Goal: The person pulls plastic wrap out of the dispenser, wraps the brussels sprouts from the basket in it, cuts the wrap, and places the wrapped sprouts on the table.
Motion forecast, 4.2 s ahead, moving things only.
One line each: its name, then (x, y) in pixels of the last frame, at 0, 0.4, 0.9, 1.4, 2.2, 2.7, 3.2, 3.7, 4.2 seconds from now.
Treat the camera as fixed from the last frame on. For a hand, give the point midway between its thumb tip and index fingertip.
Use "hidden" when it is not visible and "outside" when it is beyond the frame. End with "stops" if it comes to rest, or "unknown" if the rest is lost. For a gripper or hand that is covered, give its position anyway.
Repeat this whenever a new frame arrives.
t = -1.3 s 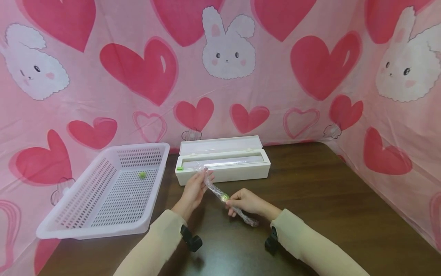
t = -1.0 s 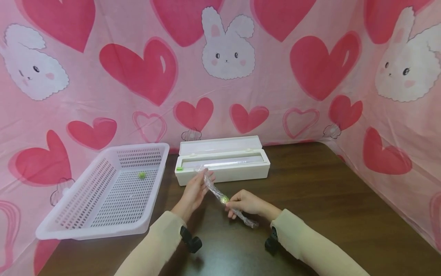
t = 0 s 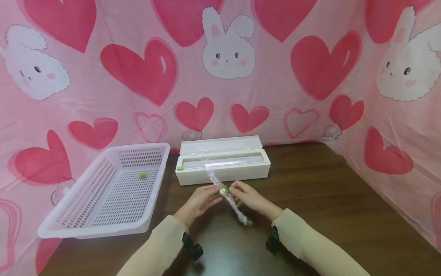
right hand: (228, 195) (228, 200) (225, 195) (223, 186) (225, 186) (222, 189) stops

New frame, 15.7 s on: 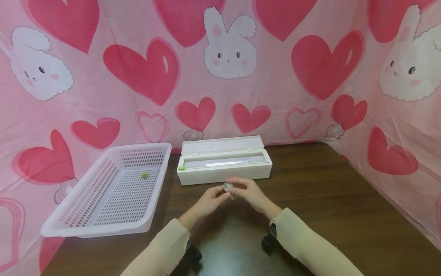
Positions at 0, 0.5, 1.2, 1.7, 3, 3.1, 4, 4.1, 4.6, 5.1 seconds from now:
brussels sprout in plastic wrap: (228, 187) (230, 184) (238, 178) (243, 175) (265, 176) (266, 178) (272, 185) stops
left hand: (231, 194) (232, 192) (219, 177) (209, 168) (188, 167) stops
right hand: (227, 187) (230, 183) (237, 176) (243, 174) (264, 174) (266, 176) (274, 183) stops

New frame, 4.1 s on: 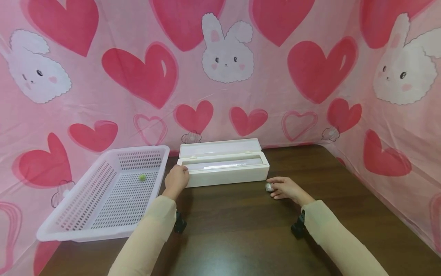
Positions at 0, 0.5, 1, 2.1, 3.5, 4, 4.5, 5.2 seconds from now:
left hand: (186, 171) (186, 171) (186, 171) (185, 169) (183, 165) (181, 164) (181, 161) (178, 157)
right hand: (271, 185) (270, 188) (271, 187) (278, 179) (261, 161) (264, 158) (263, 155) (266, 150)

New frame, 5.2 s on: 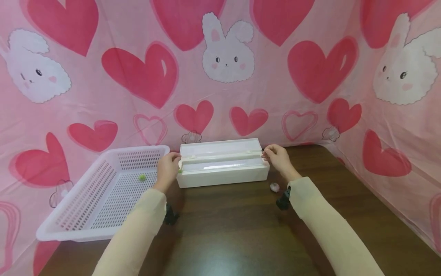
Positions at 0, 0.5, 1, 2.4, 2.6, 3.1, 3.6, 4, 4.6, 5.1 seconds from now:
clear plastic wrap sheet: (223, 165) (222, 163) (222, 162) (222, 160) (223, 160) (223, 167) (223, 190) (226, 201) stops
left hand: (178, 157) (175, 152) (173, 148) (164, 149) (162, 151) (165, 172) (169, 205) (177, 224) (178, 233) (179, 236)
right hand: (266, 150) (268, 146) (270, 142) (278, 142) (280, 144) (282, 165) (284, 194) (286, 209) (286, 217) (284, 219)

